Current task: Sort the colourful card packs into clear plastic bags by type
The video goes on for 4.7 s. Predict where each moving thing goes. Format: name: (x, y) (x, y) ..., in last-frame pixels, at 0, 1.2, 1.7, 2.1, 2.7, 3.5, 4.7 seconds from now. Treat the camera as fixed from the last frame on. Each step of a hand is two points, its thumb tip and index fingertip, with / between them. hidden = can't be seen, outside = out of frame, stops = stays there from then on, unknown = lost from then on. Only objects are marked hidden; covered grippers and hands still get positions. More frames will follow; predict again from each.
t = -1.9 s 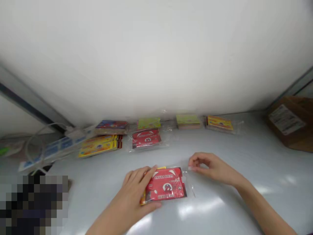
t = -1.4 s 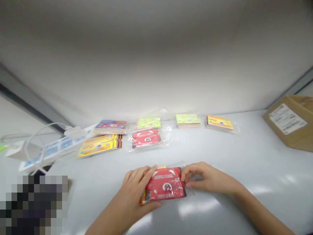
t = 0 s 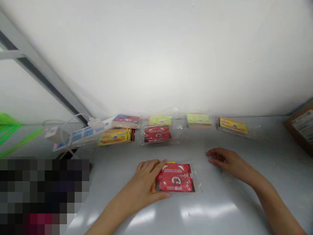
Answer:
right hand: (212, 160)/(208, 158) (201, 163)/(197, 161) (218, 162)/(216, 160) (220, 163)/(215, 158) (211, 166)/(209, 166) (201, 172)/(199, 172) (210, 172)/(205, 167)

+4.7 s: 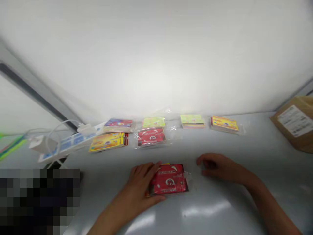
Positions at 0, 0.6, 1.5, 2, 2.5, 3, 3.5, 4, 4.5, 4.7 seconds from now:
clear plastic bag of red card packs: (169, 180) (167, 174) (159, 174) (163, 174) (167, 180) stops
left hand: (161, 197)/(162, 163) (162, 191)/(160, 158) (160, 192)/(153, 157) (159, 191)/(158, 156) (160, 197)/(164, 162) (161, 198)/(165, 163) stops
right hand: (204, 172)/(199, 167) (202, 171)/(197, 165) (203, 171)/(197, 165) (202, 168)/(194, 163) (202, 168)/(195, 166) (201, 170)/(196, 169) (201, 168)/(201, 170) (190, 169)/(189, 173) (188, 170)/(187, 175) (189, 171)/(186, 174)

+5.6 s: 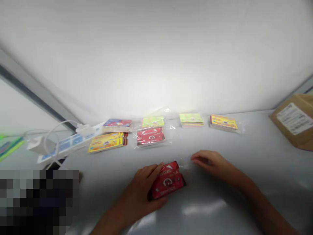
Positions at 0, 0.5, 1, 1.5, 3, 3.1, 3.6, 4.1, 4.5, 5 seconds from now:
right hand: (196, 162)/(192, 163) (198, 160)/(195, 164) (200, 158)/(198, 163) (199, 159)/(197, 162) (216, 170)/(217, 167) (214, 167)/(214, 165) (197, 169)/(195, 166) (195, 170)/(195, 169) (192, 165)/(193, 166) (190, 162)/(187, 163)

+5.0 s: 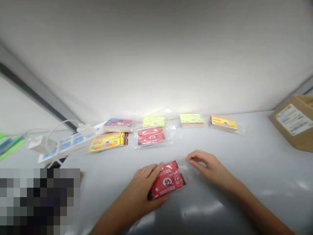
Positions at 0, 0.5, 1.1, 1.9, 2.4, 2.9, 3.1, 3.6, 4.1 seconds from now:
right hand: (190, 162)/(187, 163) (189, 169)/(181, 164) (187, 170)/(186, 171) (191, 166)/(189, 168) (190, 167)/(187, 170) (193, 170)/(188, 168) (195, 172)/(191, 169) (196, 171)/(191, 170) unknown

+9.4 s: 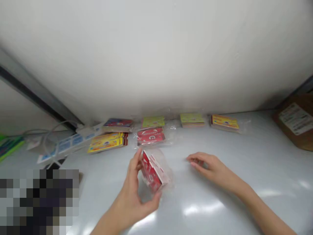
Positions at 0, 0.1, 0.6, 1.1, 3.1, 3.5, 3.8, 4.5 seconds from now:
clear plastic bag of red card packs: (153, 172) (153, 172) (154, 171) (155, 172) (166, 181) (166, 181) (167, 182) (167, 184)
left hand: (157, 188)/(140, 151) (157, 190)/(140, 152) (157, 184)/(142, 150) (158, 184)/(149, 150) (163, 199)/(168, 166) (163, 199)/(167, 167) (164, 200)/(169, 167) (164, 201)/(170, 169)
right hand: (193, 164)/(187, 162) (193, 164)/(187, 162) (193, 165)/(186, 163) (193, 165)/(187, 164) (186, 177)/(179, 174) (184, 179)/(174, 178) (182, 180)/(175, 184) (180, 182)/(180, 189)

